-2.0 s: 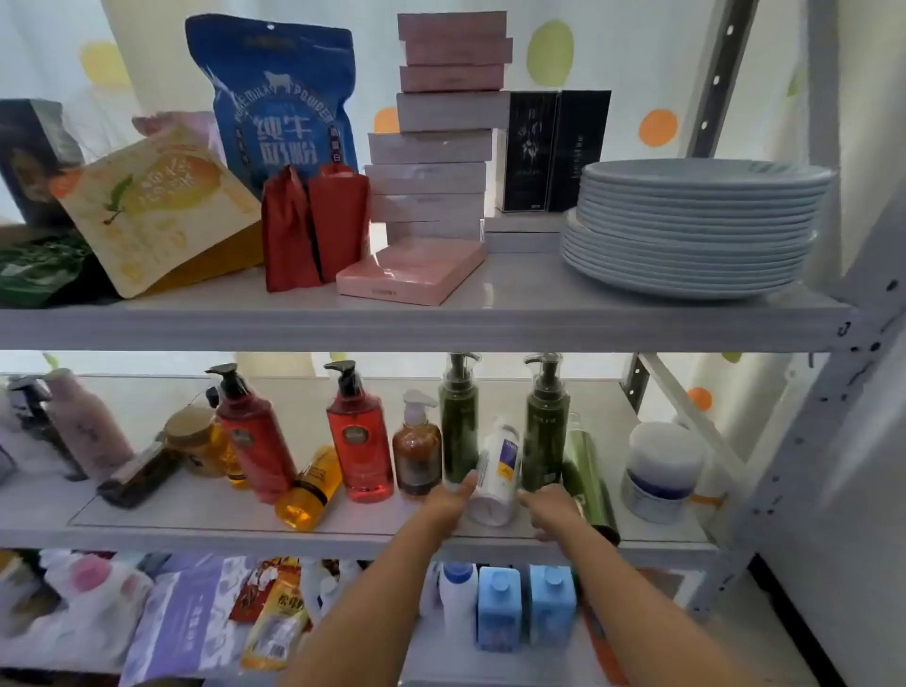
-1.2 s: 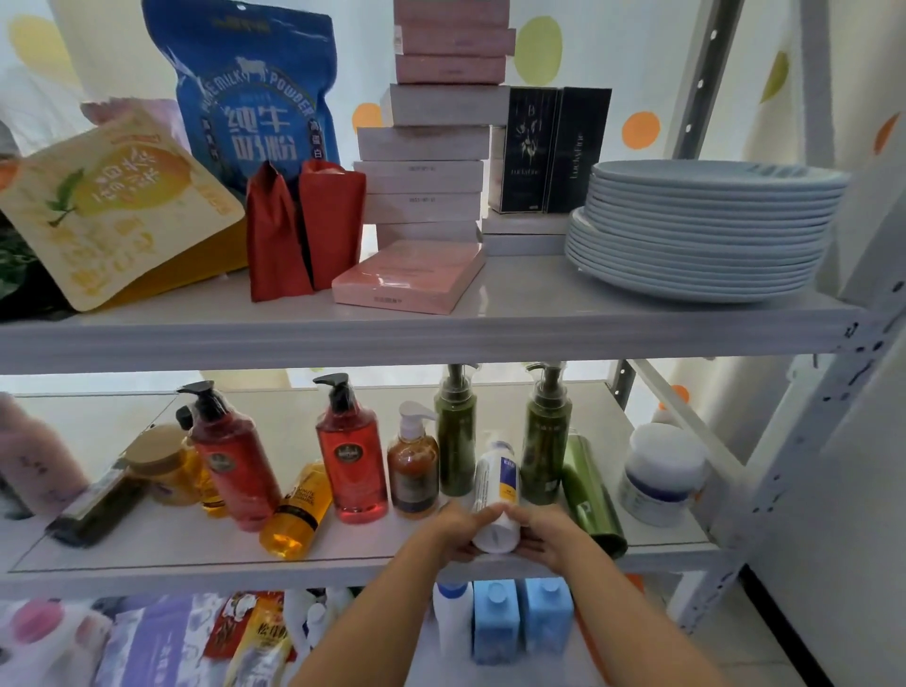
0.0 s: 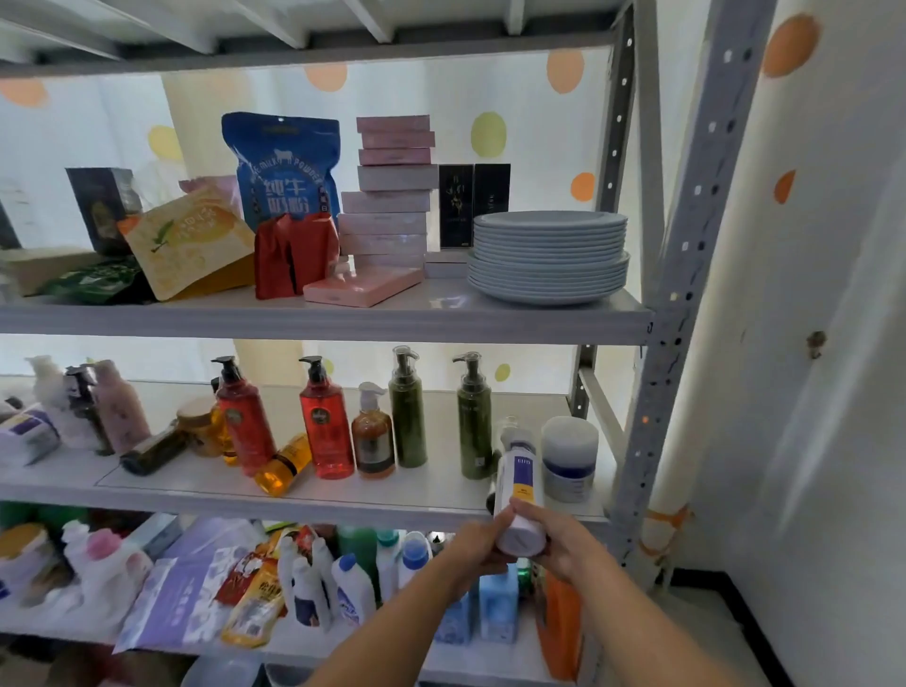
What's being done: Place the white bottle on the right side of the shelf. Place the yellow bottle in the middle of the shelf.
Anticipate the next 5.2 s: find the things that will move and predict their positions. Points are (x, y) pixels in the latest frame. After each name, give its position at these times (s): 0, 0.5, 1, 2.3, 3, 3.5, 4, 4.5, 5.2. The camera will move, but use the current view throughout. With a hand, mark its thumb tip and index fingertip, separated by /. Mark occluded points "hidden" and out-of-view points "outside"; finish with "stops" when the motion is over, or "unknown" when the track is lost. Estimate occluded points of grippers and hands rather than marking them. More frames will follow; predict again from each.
white bottle with blue and yellow label: (520, 496) (527, 479) (531, 468) (502, 458) (511, 462) (515, 459) (515, 456) (508, 458) (499, 461)
tall olive green pump bottle: (474, 424) (474, 424) (474, 424) (439, 415) stops
light green bottle: (500, 475) (500, 475) (502, 442) (470, 436) (468, 450) stops
left hand: (514, 509)/(519, 535) (490, 488)/(489, 481) (513, 507)/(501, 447) (454, 466)/(463, 431) (497, 482)/(494, 450) (499, 489)/(509, 445) (501, 481)/(513, 442) (448, 497)/(458, 457) (277, 463)/(270, 457)
right hand: (506, 508)/(507, 515) (512, 486)/(518, 490) (515, 475)/(531, 480) (487, 460)/(498, 470) (500, 469)/(514, 477) (560, 450)/(572, 429) (544, 449)/(559, 413) (456, 473)/(481, 410) (295, 488)/(317, 460)

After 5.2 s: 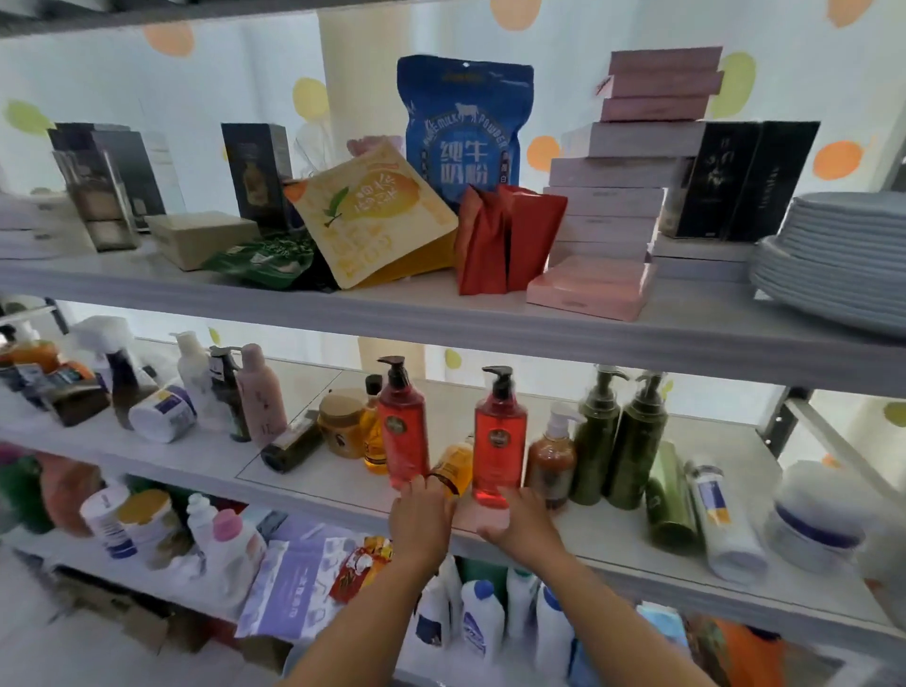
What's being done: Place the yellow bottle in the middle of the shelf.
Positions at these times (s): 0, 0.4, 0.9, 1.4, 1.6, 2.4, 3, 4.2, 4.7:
yellow bottle with black band: (452, 470) (448, 480) (442, 489) (435, 512) (428, 526) (306, 517) (330, 517) (365, 524) (379, 508)
red pump bottle: (403, 432) (403, 432) (403, 432) (403, 432) (403, 432) (403, 432) (403, 432) (442, 438) (445, 438)
left hand: (451, 491)/(438, 481) (441, 479)/(422, 489) (446, 489)/(440, 491) (438, 528)/(430, 545) (429, 548)/(419, 557) (300, 536)/(307, 542) (316, 533)/(322, 538) (347, 536)/(352, 537) (366, 517)/(367, 520)
right hand: (475, 527)/(490, 490) (451, 487)/(450, 498) (433, 485)/(445, 494) (434, 514)/(441, 529) (426, 535)/(435, 544) (288, 533)/(307, 540) (373, 471)/(432, 462) (415, 459)/(452, 455) (424, 485)/(447, 504)

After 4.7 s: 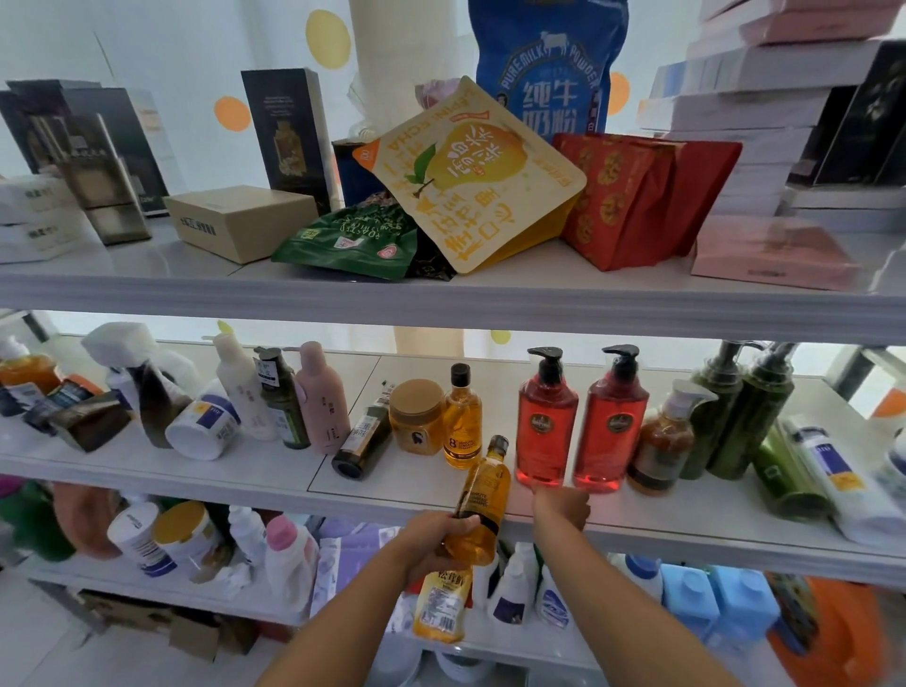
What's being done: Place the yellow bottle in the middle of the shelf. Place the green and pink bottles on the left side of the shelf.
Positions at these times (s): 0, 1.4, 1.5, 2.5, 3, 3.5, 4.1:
yellow bottle with black band: (480, 507) (502, 451) (507, 443) (497, 463) stops
left hand: (482, 523)/(472, 523) (504, 443)/(478, 437) (525, 438)/(499, 413) (504, 483)/(478, 430) (364, 521)/(334, 445) (330, 481)/(294, 417) (278, 444)/(267, 390)
right hand: (529, 479)/(553, 496) (529, 496)/(552, 494) (535, 496)/(556, 489) (515, 505)/(532, 462) (385, 533)/(420, 454) (335, 488)/(372, 410) (305, 438)/(343, 387)

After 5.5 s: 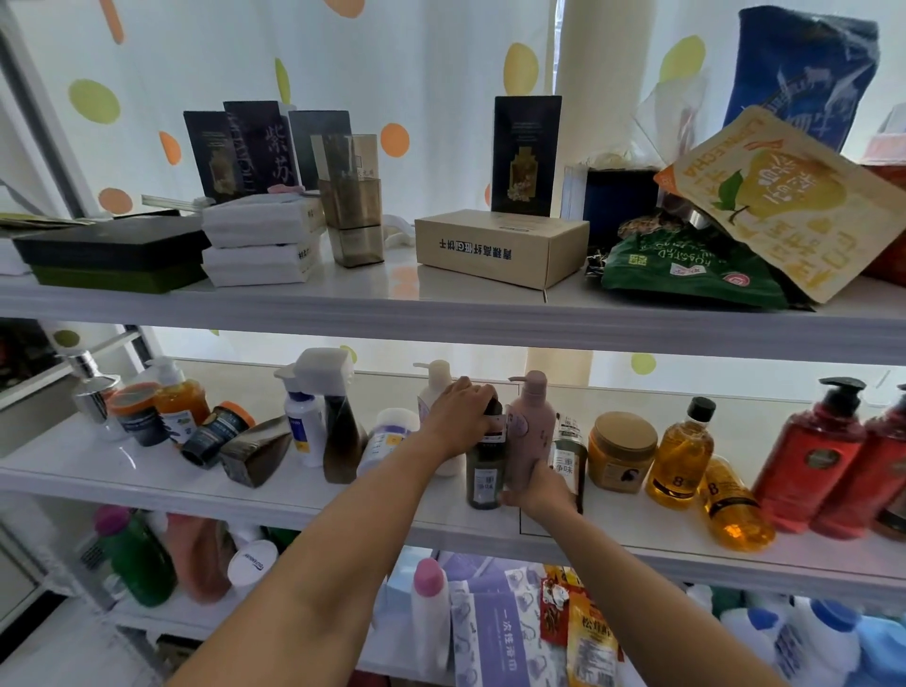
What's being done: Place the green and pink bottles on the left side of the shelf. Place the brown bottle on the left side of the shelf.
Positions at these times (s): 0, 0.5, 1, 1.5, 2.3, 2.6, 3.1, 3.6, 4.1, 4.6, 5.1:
dark green pump bottle with white tag: (486, 458) (520, 470) (549, 472) (550, 471) (549, 467) (547, 463) (544, 447) (542, 442) stops
pink pump bottle: (529, 432) (529, 432) (529, 432) (524, 433) (485, 431) stops
left hand: (498, 412)/(488, 397) (536, 421)/(529, 412) (526, 408)/(508, 361) (531, 406)/(540, 372) (488, 392)/(491, 370) (490, 393)/(492, 368) (492, 388)/(498, 364) (493, 392)/(497, 360) (460, 457)/(442, 399) (399, 506)/(365, 436) (362, 513)/(334, 442)
right hand: (497, 494)/(521, 478) (514, 490)/(529, 455) (548, 491)/(558, 460) (551, 491)/(559, 463) (546, 490)/(555, 462) (545, 485)/(554, 456) (543, 468)/(551, 440) (540, 460)/(555, 433) (503, 501)/(547, 453) (404, 519)/(445, 443) (358, 520)/(400, 439)

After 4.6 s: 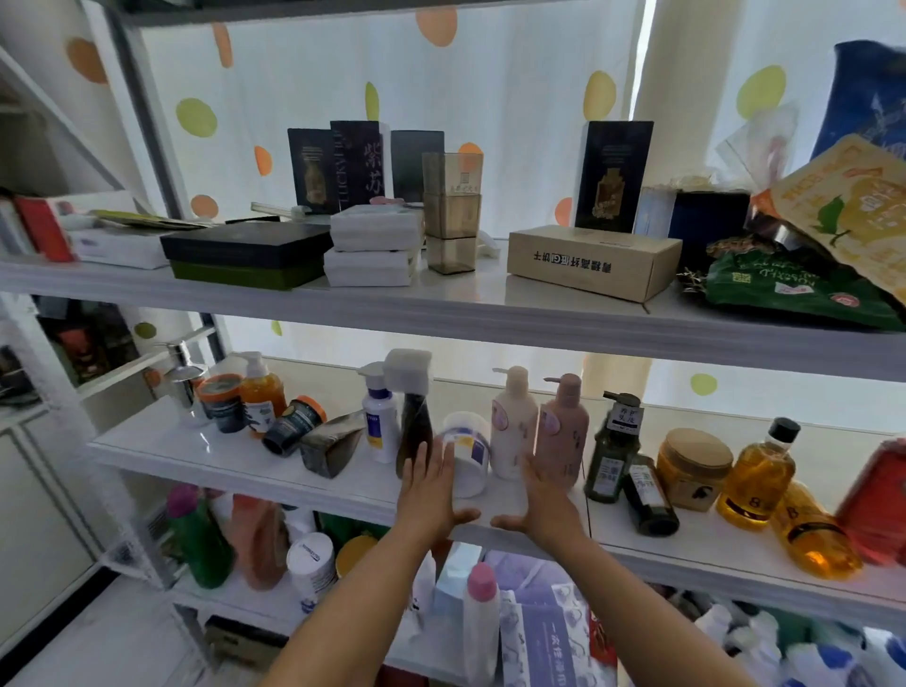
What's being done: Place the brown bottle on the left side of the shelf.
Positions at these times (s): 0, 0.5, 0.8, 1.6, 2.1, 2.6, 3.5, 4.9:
brown spray bottle with white head: (415, 422) (415, 422) (415, 422) (415, 422) (415, 417) (417, 423) (401, 432) (341, 428)
left hand: (478, 503)/(447, 434) (443, 507)/(417, 438) (434, 499)/(422, 435) (442, 493)/(435, 428) (412, 442)/(416, 435) (404, 417)/(399, 389) (402, 410)/(398, 404) (333, 377)/(331, 383)
right hand: (486, 516)/(522, 446) (443, 513)/(480, 439) (409, 499)/(462, 434) (420, 491)/(470, 429) (410, 475)/(451, 415) (409, 448)/(430, 398) (400, 457)/(406, 422) (361, 419)/(389, 404)

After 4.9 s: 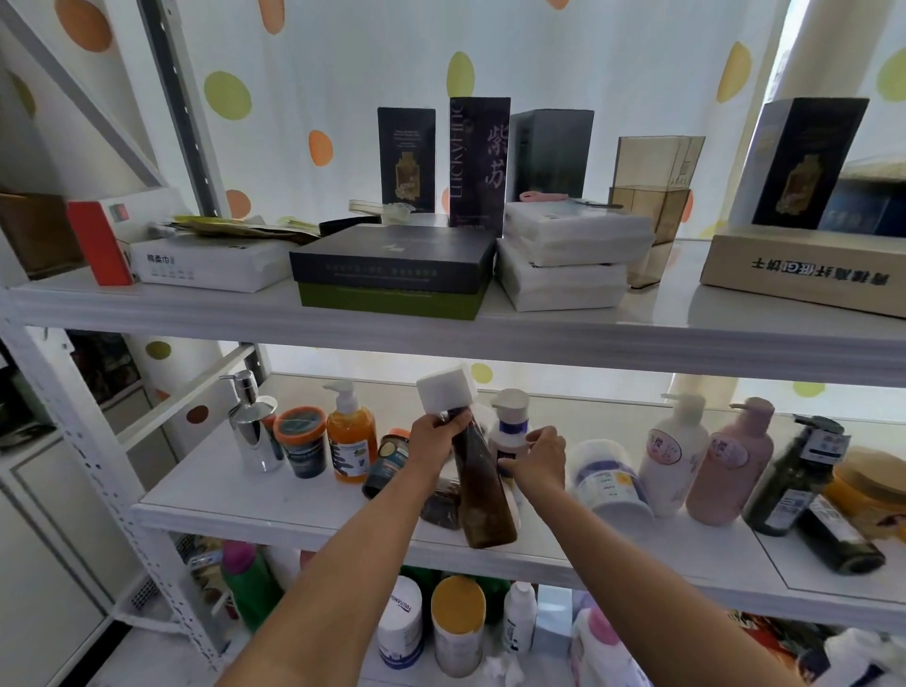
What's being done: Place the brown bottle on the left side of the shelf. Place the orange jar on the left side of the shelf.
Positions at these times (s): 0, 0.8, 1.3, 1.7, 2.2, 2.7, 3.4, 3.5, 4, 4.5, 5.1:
brown spray bottle with white head: (477, 475) (486, 478) (497, 462) (499, 448) stops
white pump bottle with blue collar: (510, 446) (530, 454) (555, 458) stops
dark jar with orange lid: (388, 462) (388, 462) (388, 462) (388, 462) (388, 462) (388, 462) (388, 462) (388, 462) (391, 466) (397, 467) (380, 487)
left hand: (467, 414)/(461, 421) (481, 420)/(475, 426) (503, 424)/(490, 422) (509, 431)/(485, 420) (489, 510)/(466, 439) (485, 518)/(442, 444) (335, 537)/(314, 450) (333, 538)/(310, 450) (368, 477)/(360, 478) (396, 476)/(384, 462) (364, 498)/(366, 482)
right hand: (499, 461)/(527, 440) (525, 460)/(542, 426) (547, 466)/(578, 421) (543, 470)/(562, 439) (491, 524)/(519, 448) (491, 537)/(514, 457) (356, 532)/(398, 448) (351, 525)/(394, 442) (369, 494)/(408, 419) (389, 487)/(409, 427) (356, 507)/(390, 442)

